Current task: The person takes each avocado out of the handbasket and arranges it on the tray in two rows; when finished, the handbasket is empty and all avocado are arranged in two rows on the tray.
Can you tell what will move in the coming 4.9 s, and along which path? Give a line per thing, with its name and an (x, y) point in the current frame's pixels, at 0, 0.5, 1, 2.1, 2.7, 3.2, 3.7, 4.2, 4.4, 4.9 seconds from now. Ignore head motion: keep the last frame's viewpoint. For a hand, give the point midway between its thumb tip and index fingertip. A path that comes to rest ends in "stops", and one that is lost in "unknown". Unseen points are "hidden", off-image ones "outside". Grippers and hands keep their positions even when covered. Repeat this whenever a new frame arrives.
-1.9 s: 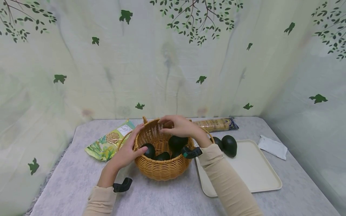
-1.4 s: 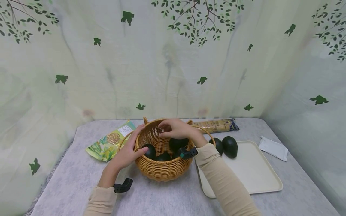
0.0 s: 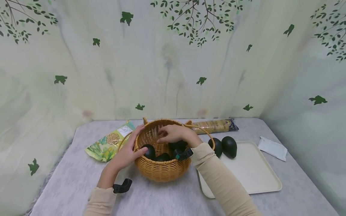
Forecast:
dark green avocado: (177, 145) (169, 148) (169, 148) (164, 146) (164, 145) (160, 142) (164, 136) (172, 135) (176, 135) (187, 133)
right hand: (152, 137) (151, 138) (151, 140) (155, 144) (154, 143) (151, 138) (157, 133) (166, 131) (171, 131) (182, 129)

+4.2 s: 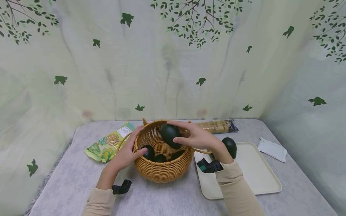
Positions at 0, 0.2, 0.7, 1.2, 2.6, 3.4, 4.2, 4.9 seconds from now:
dark green avocado: (171, 136) (176, 135) (186, 133) (198, 134) (219, 133) (236, 133) (245, 139) (245, 146)
right hand: (165, 131) (170, 131) (181, 129) (193, 131) (213, 130) (229, 129) (237, 135) (237, 142)

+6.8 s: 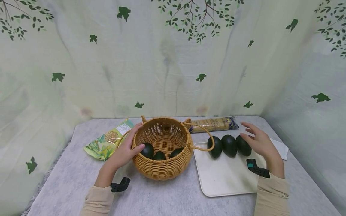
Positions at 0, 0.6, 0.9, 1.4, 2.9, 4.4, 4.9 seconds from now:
right hand: (235, 128) (223, 122) (214, 116) (196, 115) (158, 123) (139, 138) (140, 142)

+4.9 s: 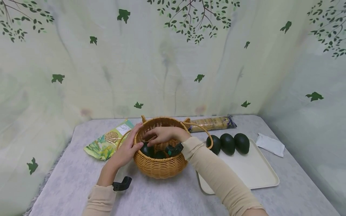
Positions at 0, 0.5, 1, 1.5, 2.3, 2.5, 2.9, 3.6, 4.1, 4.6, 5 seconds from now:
dark green avocado: (147, 150) (147, 150) (147, 150) (149, 150) (150, 150) (150, 150) (150, 150) (150, 145) (155, 141) (156, 137) (159, 136)
right hand: (140, 142) (141, 144) (145, 146) (143, 147) (143, 150) (142, 150) (142, 149) (142, 141) (147, 136) (150, 131) (153, 130)

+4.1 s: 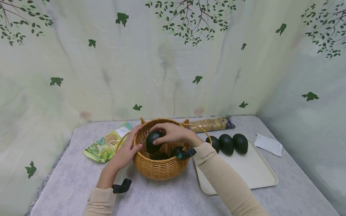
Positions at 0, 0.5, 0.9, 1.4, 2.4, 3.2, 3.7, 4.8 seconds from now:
dark green avocado: (154, 142) (156, 138) (159, 137) (164, 137) (182, 137) (201, 145) (209, 151) (218, 162)
right hand: (146, 137) (149, 133) (152, 131) (159, 131) (179, 131) (198, 137) (205, 144) (214, 153)

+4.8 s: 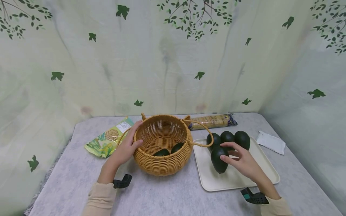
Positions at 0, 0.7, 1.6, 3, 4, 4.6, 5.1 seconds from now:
right hand: (215, 150) (214, 155) (216, 155) (215, 149) (198, 125) (178, 119) (163, 121)

